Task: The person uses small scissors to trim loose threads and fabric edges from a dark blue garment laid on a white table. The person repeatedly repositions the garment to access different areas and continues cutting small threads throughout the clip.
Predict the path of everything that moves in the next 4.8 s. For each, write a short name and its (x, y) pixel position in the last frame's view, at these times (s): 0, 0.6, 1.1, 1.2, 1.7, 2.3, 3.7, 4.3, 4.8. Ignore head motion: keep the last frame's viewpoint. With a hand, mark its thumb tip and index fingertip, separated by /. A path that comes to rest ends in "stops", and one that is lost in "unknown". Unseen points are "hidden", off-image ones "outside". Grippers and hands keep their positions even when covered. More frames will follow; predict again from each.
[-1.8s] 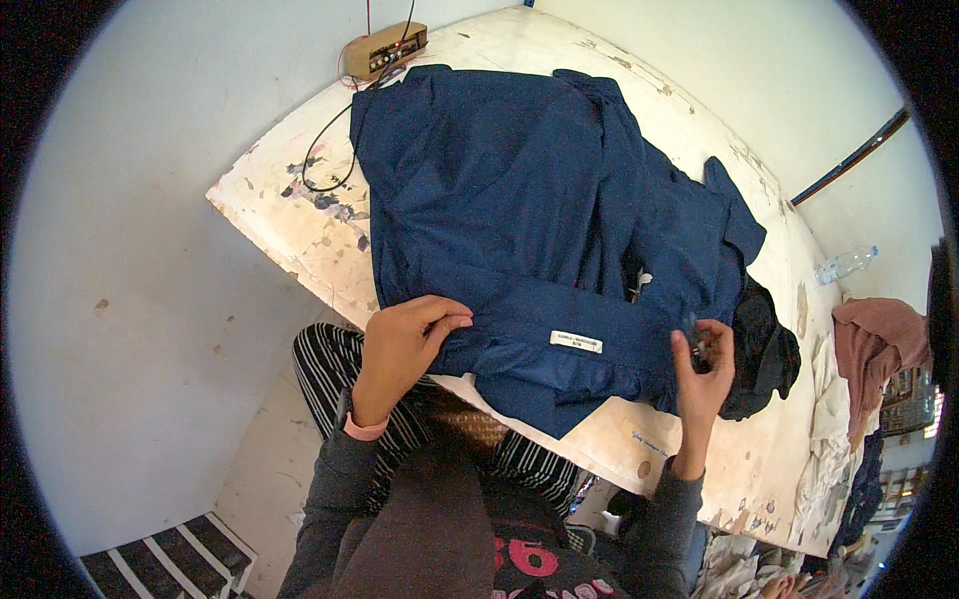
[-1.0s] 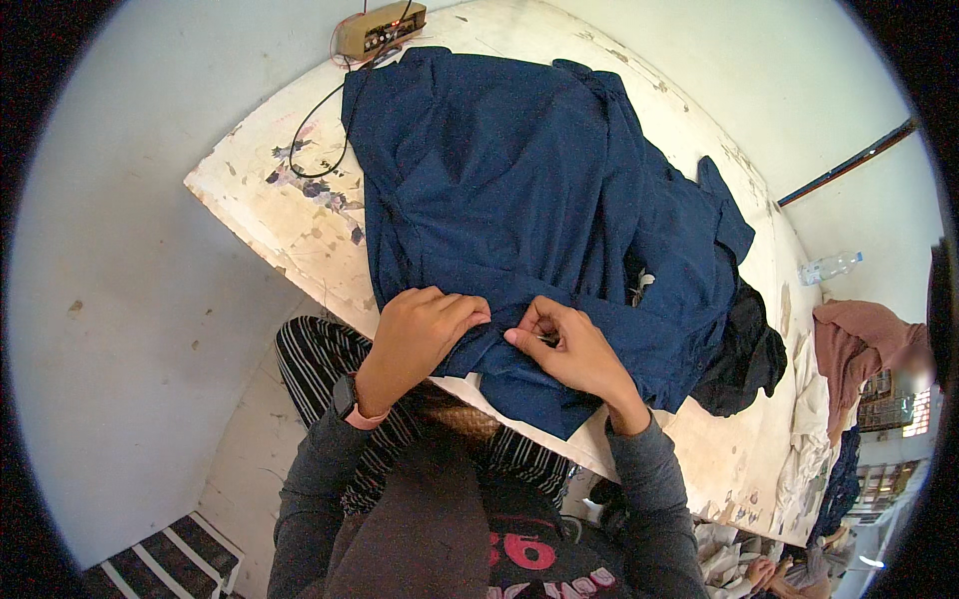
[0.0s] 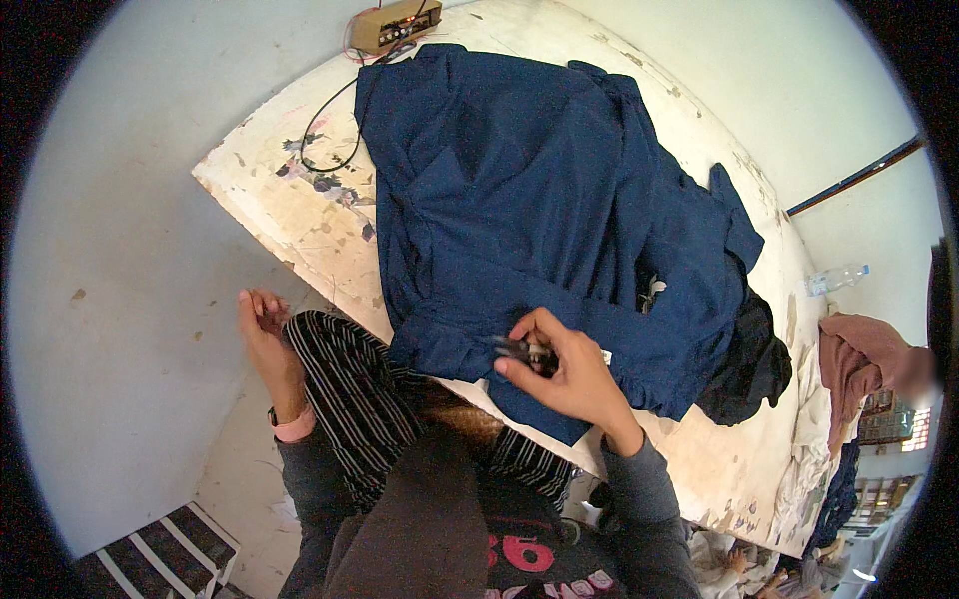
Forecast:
dark blue garment: (539, 225) (551, 232) (555, 234) (555, 235) (555, 236) (547, 246) (560, 253) stops
small thread scissors: (524, 353) (517, 378) (512, 354) (507, 355) (499, 353) (622, 382) (607, 396) (593, 407) (564, 397)
left hand: (257, 289)/(267, 280) (447, 314)/(421, 271) (434, 334)/(414, 283) (432, 335)/(412, 285) (436, 334)/(418, 286) (355, 334)/(332, 303) (528, 382)/(522, 371) stops
right hand: (498, 365)/(522, 340) (495, 394)/(513, 353) (493, 356)/(509, 336) (488, 358)/(504, 338) (483, 353)/(495, 339) (610, 376)/(618, 370) (596, 394)/(609, 385) (575, 406)/(595, 396) (555, 400)/(572, 401)

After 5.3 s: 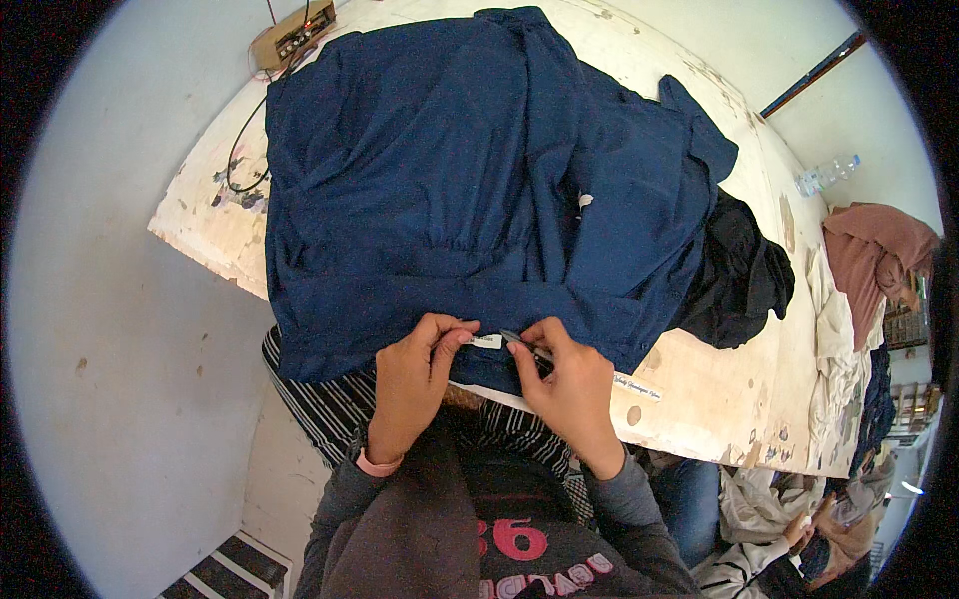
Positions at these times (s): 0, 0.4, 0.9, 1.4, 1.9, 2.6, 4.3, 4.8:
small thread scissors: (527, 347) (516, 336) (518, 315) (523, 318) (509, 348) (515, 357) (522, 328) (590, 319)
left hand: (464, 329)/(460, 325) (470, 310)/(459, 308) (464, 321)/(462, 315) (456, 303)/(449, 302) (460, 312)/(457, 307) (456, 305)/(454, 302) (469, 256)/(479, 274) (214, 311)/(201, 303)
right hand: (511, 345)/(531, 340) (491, 340)/(507, 320) (491, 316)/(504, 317) (491, 316)/(505, 311) (490, 351)/(511, 346) (498, 361)/(522, 352) (500, 327)/(520, 325) (579, 316)/(584, 309)

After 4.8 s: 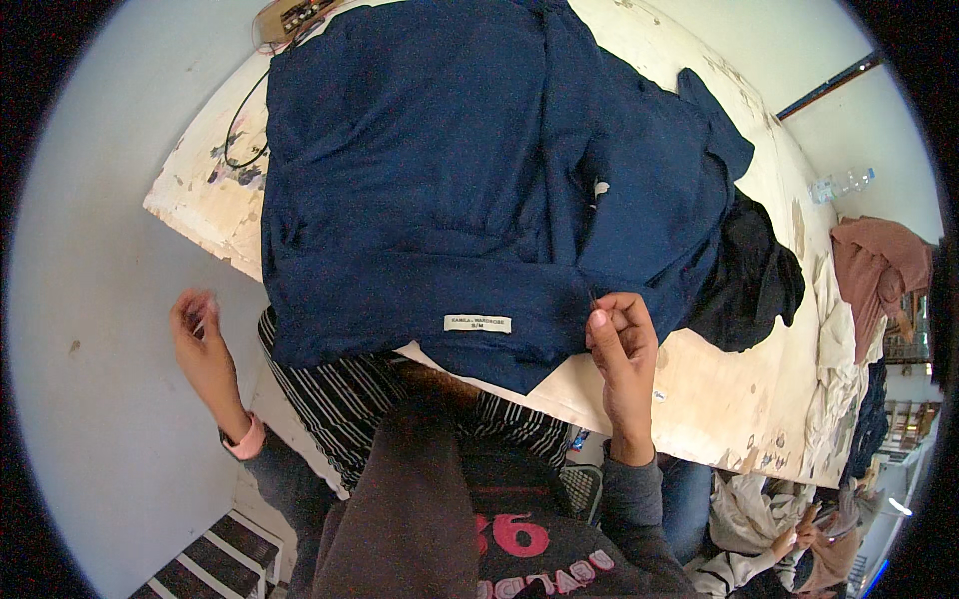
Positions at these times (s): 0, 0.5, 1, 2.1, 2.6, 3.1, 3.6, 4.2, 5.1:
small thread scissors: (599, 314) (564, 327) (550, 338) (549, 342) (523, 329) (523, 317) (543, 313) (553, 338) (501, 345)
left hand: (207, 291)/(195, 283) (517, 337)/(514, 319) (485, 309)/(479, 306) (267, 266)/(263, 276) (452, 339)/(451, 319) (475, 339)/(477, 319) (493, 345)/(496, 331) (499, 329)/(500, 318) (433, 312)/(440, 316)
right hand: (588, 310)/(593, 303) (542, 325)/(556, 308) (529, 341)/(549, 313) (519, 345)/(539, 326) (507, 335)/(509, 317) (504, 321)/(510, 314) (513, 309)/(518, 313) (540, 345)/(563, 334) (487, 352)/(510, 344)

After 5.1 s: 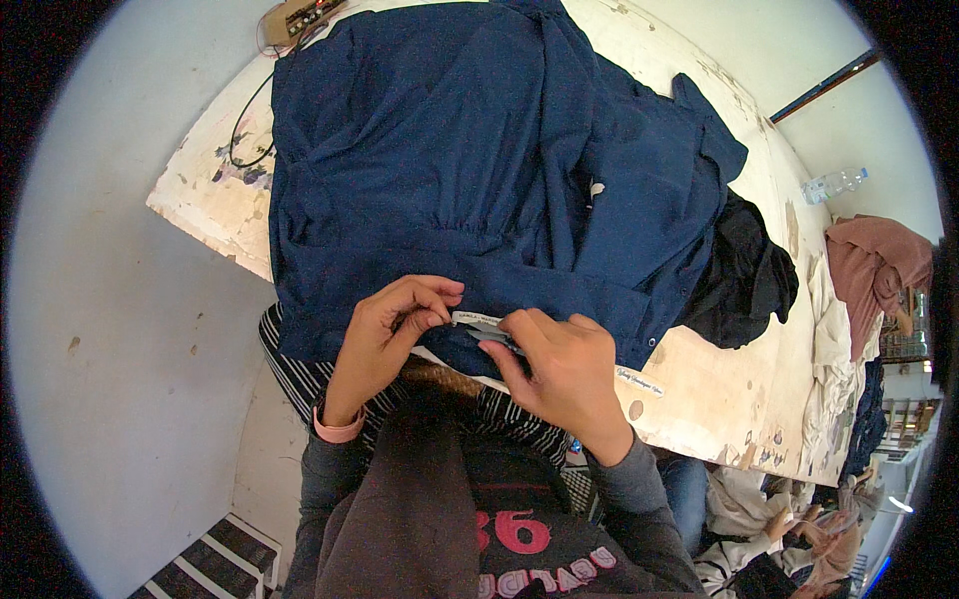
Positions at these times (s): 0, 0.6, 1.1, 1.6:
small thread scissors: (502, 340) (508, 346) (480, 350) (482, 352)
left hand: (435, 308)/(443, 312) (424, 360)/(431, 352) (434, 372)/(438, 366) (429, 364)/(430, 360)
right hand: (489, 347)/(511, 339) (491, 360)/(512, 339) (483, 368)/(485, 350) (484, 372)/(491, 356)

